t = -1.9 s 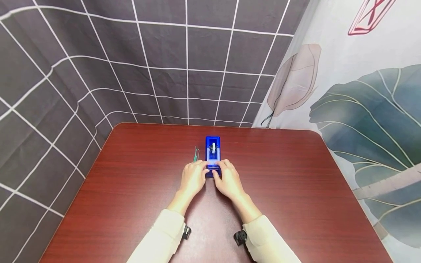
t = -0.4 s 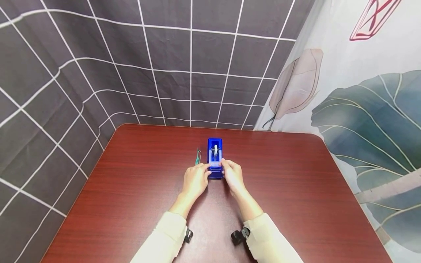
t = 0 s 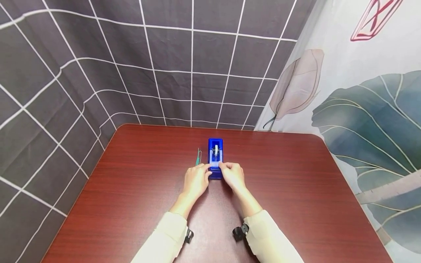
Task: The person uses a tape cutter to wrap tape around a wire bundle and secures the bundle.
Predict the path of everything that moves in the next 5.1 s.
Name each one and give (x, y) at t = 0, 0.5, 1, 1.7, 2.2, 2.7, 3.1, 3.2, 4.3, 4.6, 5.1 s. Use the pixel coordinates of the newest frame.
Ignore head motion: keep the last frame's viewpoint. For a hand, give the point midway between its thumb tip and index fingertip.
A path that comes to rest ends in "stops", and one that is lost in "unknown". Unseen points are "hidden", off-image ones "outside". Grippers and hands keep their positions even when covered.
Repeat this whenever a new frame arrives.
right hand: (222, 165) (219, 166) (218, 164) (219, 162) (218, 165) (218, 167) (218, 169) (219, 170) (218, 174) (218, 176) (219, 178)

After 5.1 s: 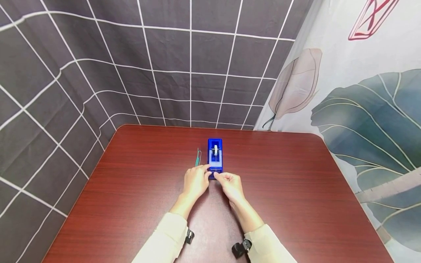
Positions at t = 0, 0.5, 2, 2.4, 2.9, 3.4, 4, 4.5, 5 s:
right hand: (218, 178) (217, 178) (217, 182) (217, 182) (217, 184) (217, 186) stops

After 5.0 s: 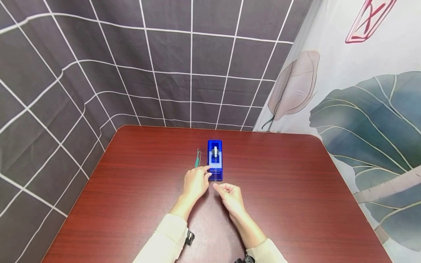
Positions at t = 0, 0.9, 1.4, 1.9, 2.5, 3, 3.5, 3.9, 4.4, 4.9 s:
right hand: (217, 189) (217, 191) (217, 192) (217, 193) (218, 195) (218, 196) (217, 197) stops

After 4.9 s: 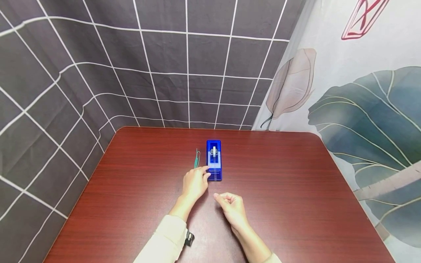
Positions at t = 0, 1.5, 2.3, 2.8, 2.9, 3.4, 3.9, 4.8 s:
left hand: (212, 170) (212, 170) (212, 170) (212, 171) (212, 171) (212, 171) (209, 171) (197, 178)
right hand: (217, 199) (216, 203) (215, 206) (216, 209) stops

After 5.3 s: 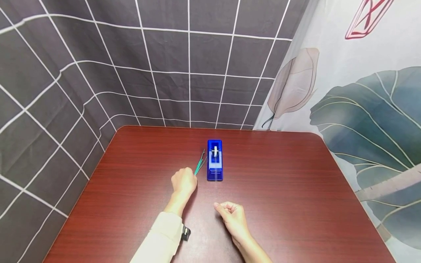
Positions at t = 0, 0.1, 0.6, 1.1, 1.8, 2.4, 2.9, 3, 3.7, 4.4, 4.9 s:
green wire bundle: (199, 165) (199, 165) (197, 163) (198, 166) (195, 165) (194, 166) (193, 167) (193, 168) (193, 172) (191, 175) (190, 179)
left hand: (194, 180) (194, 180) (192, 178) (194, 180) (188, 180) (185, 180) (183, 179) (183, 179) (181, 184) (178, 187) (177, 189)

